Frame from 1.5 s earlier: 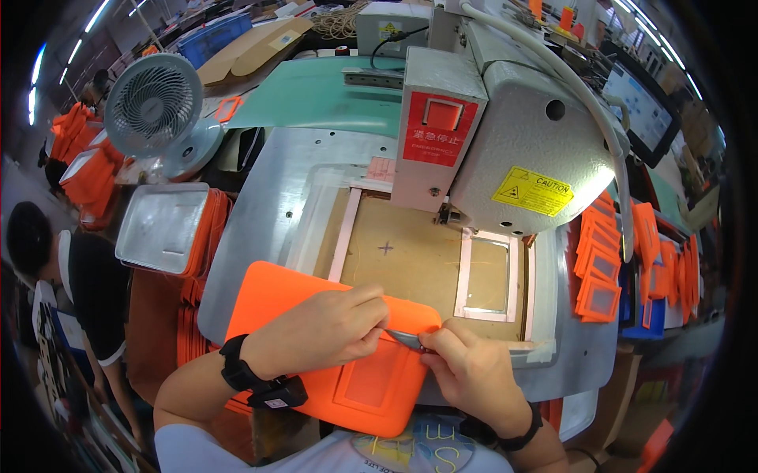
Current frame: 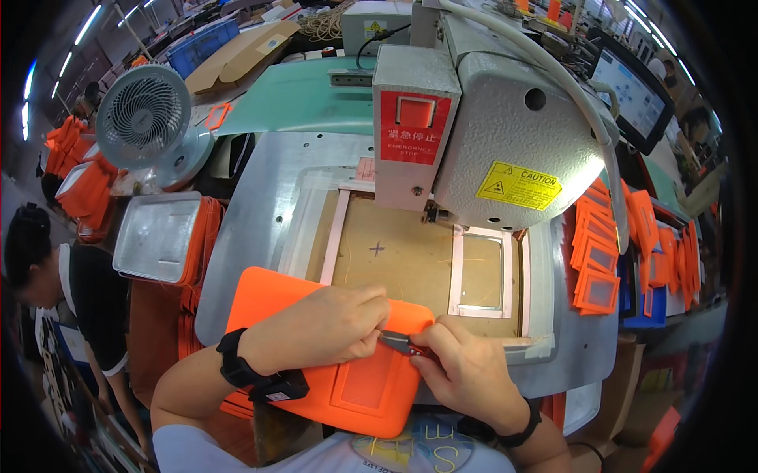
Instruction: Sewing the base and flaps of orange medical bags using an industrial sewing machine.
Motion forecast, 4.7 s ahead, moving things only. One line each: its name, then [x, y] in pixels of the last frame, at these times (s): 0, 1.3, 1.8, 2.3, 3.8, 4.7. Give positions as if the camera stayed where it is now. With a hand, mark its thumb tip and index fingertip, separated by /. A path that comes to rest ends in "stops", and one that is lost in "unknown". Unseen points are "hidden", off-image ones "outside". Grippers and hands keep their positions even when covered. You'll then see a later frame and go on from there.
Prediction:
orange medical bag panel with white cross and silver lining: [327, 352] [325, 353] [326, 353] [327, 352] [317, 350] [264, 275]
red-handled thread snips: [410, 345] [416, 343] [409, 345] [436, 389] [422, 316] [411, 300]
left hand: [371, 331]/[371, 325] [372, 329]/[371, 325] [371, 329]/[372, 324] [368, 329]/[369, 326] [318, 434]/[314, 402] [237, 339]/[207, 279]
right hand: [416, 360]/[422, 345] [420, 358]/[432, 342] [411, 358]/[425, 345] [438, 393]/[443, 371] [419, 332]/[420, 295] [377, 330]/[380, 283]

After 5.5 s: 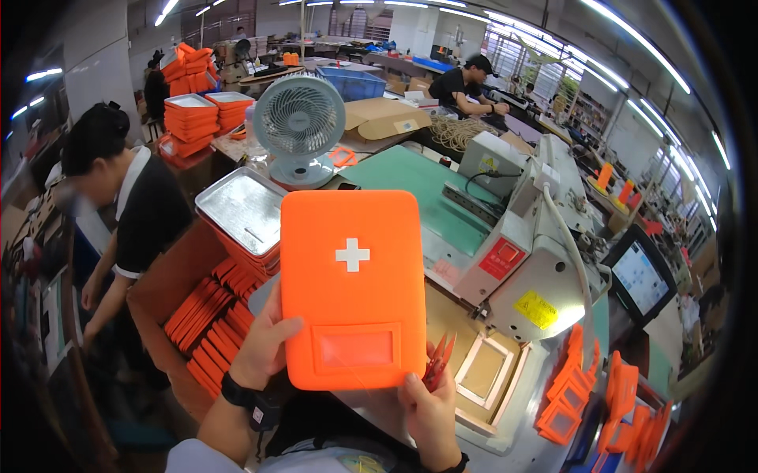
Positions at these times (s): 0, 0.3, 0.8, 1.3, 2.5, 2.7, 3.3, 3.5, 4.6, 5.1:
orange medical bag panel with white cross and silver lining: [353, 291] [346, 293] [347, 291] [349, 310] [348, 312] [348, 312] [347, 315] [370, 313] [170, 244] [236, 297]
red-handled thread snips: [439, 362] [435, 359] [440, 366] [394, 391] [386, 390] [385, 392] [409, 396] [407, 413] [465, 377] [482, 371]
left hand: [297, 316]/[302, 271] [305, 317]/[337, 307] [281, 303]/[321, 289] [314, 353]/[329, 319] [311, 356]/[328, 324] [311, 356]/[327, 323] [310, 346]/[323, 319] [347, 343]/[367, 321] [172, 291]/[164, 280] [210, 316]/[208, 314]
right hand: [407, 372]/[422, 342] [408, 374]/[416, 345] [410, 376]/[424, 347] [399, 390]/[405, 369] [397, 394]/[402, 372] [395, 397]/[400, 376] [401, 397]/[409, 375] [389, 400]/[402, 368] [429, 381]/[419, 373] [448, 374]/[438, 369]

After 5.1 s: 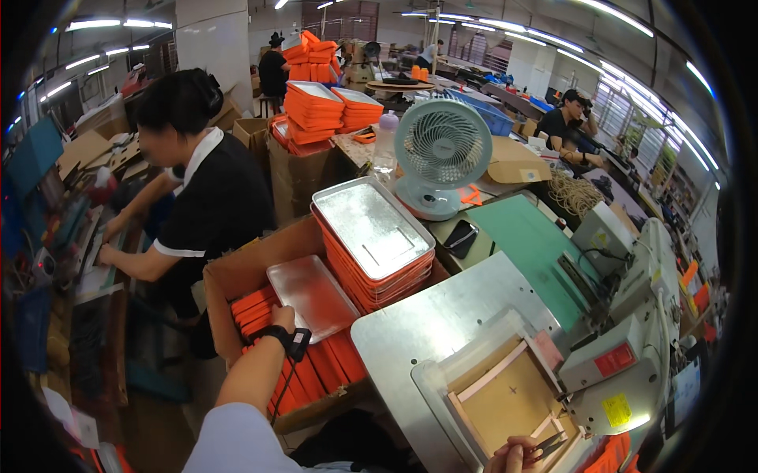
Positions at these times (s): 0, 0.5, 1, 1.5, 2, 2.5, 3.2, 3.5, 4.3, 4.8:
red-handled thread snips: [544, 448] [535, 446] outside outside [580, 411] [558, 452] outside [537, 468] [564, 424] [553, 418]
orange sewing thread: hidden hidden hidden hidden [547, 414] [537, 435] [522, 451] [557, 428] [543, 430] [538, 434]
left hand: [279, 308]/[276, 304] [293, 308]/[291, 295] [287, 267]/[263, 253] [504, 434]/[515, 429] [522, 417]/[526, 418] [531, 421]/[535, 419] [536, 433]/[532, 442] [546, 428]/[532, 441] [544, 434]/[525, 447] [533, 449]/[515, 457]
right hand: [514, 444]/[506, 437] [508, 444]/[500, 440] outside/[481, 461] outside [559, 404]/[564, 399] [531, 452]/[532, 451] outside [521, 471]/[528, 460] [557, 433]/[569, 426] [550, 426]/[558, 421]

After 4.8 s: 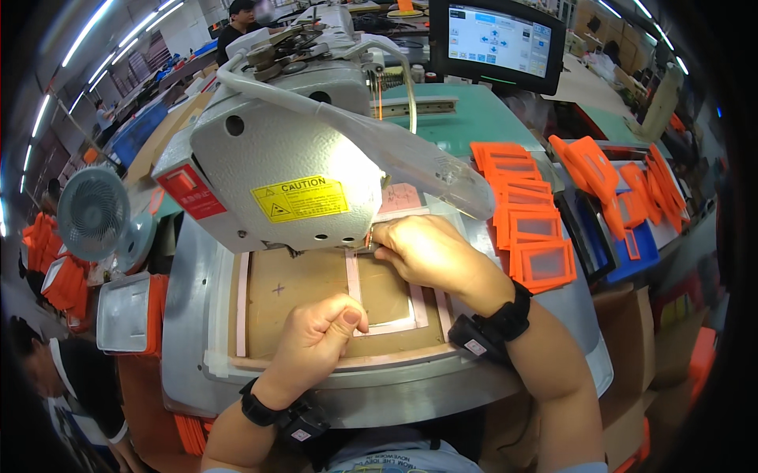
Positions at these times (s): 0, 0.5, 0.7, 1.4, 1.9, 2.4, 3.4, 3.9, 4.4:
red-handled thread snips: [372, 247] [397, 226] [392, 231] [401, 232] [394, 229] [413, 237] [447, 338] hidden hidden
orange sewing thread: [365, 284] [383, 288] [387, 279] [392, 277] [389, 275] [396, 284] [405, 314] [375, 260] [370, 275]
left hand: [360, 313]/[363, 334] [399, 378]/[395, 378] [400, 376]/[397, 374] [410, 372]/[405, 368] [410, 375]/[406, 368] [404, 373]/[403, 368] [411, 461]/[418, 445] [401, 350]/[412, 339] [396, 370]/[393, 364]
right hand: [381, 255]/[383, 240] [375, 243]/[378, 241] [363, 249]/[359, 241] [375, 244]/[389, 256] [364, 249]/[354, 235] [403, 264]/[404, 259] [427, 360]/[408, 359] [602, 420]/[589, 417] [590, 274]/[582, 244]

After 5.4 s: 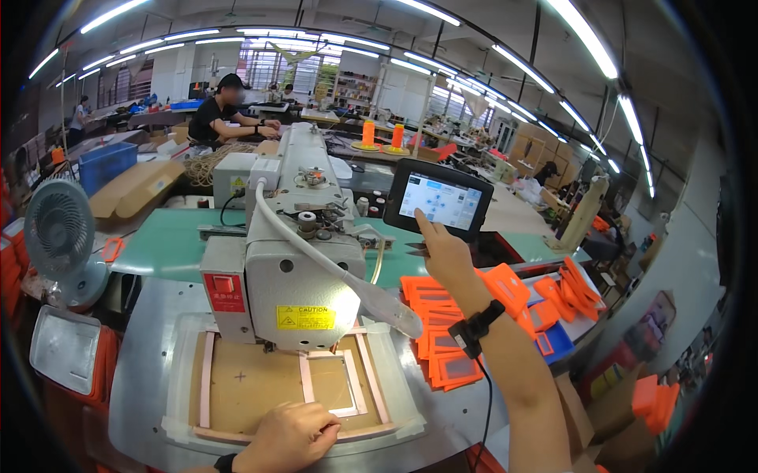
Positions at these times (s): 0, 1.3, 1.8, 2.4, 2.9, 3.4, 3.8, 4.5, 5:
red-handled thread snips: [420, 250] [359, 398] [337, 403] [343, 346] [335, 358] [335, 360] [325, 336] [385, 389] [365, 343]
orange sewing thread: [333, 372] [320, 377] [322, 387] [308, 352] [306, 352] [309, 349] [305, 348] [343, 373] [325, 359]
left hand: [337, 430]/[331, 427] [314, 401]/[312, 402] [316, 402]/[314, 400] [297, 355]/[291, 363] [294, 354]/[289, 365] [293, 357]/[291, 364] [297, 360]/[292, 364] [364, 409]/[367, 384] [318, 386]/[312, 385]
right hand: [429, 249]/[422, 210] [360, 406]/[369, 399] [334, 410]/[348, 404] [324, 323]/[322, 323] [314, 339]/[315, 337] [310, 343]/[309, 336] [305, 344]/[308, 344] [373, 408]/[372, 409] [352, 359]/[342, 359]

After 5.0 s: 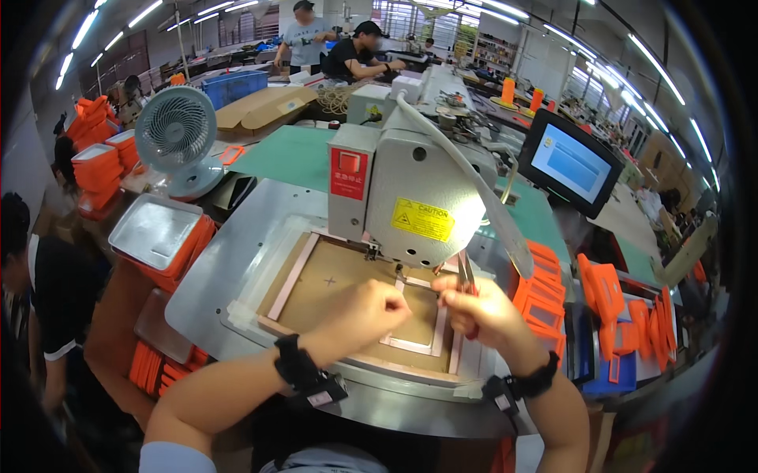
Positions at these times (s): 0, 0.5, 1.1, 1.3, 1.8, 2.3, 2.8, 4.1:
red-handled thread snips: [468, 284] [435, 268] [428, 270] [427, 269] [427, 269] [426, 272] [436, 274] [464, 311]
orange sewing thread: [423, 287] [409, 280] [406, 281] [406, 281] [405, 280] [406, 282] [413, 286] [418, 300]
left hand: [405, 313]/[399, 311] [401, 287]/[392, 289] [398, 284]/[395, 290] [397, 283]/[395, 290] [397, 283]/[396, 289] [402, 283]/[396, 289] [388, 309]/[391, 301] [372, 312]/[376, 298]
right hand: [449, 295]/[439, 293] [417, 269]/[420, 273] [410, 273]/[413, 278] [408, 272]/[413, 277] [407, 271]/[412, 276] [405, 275]/[408, 278] [429, 288]/[428, 292] [465, 323]/[459, 320]

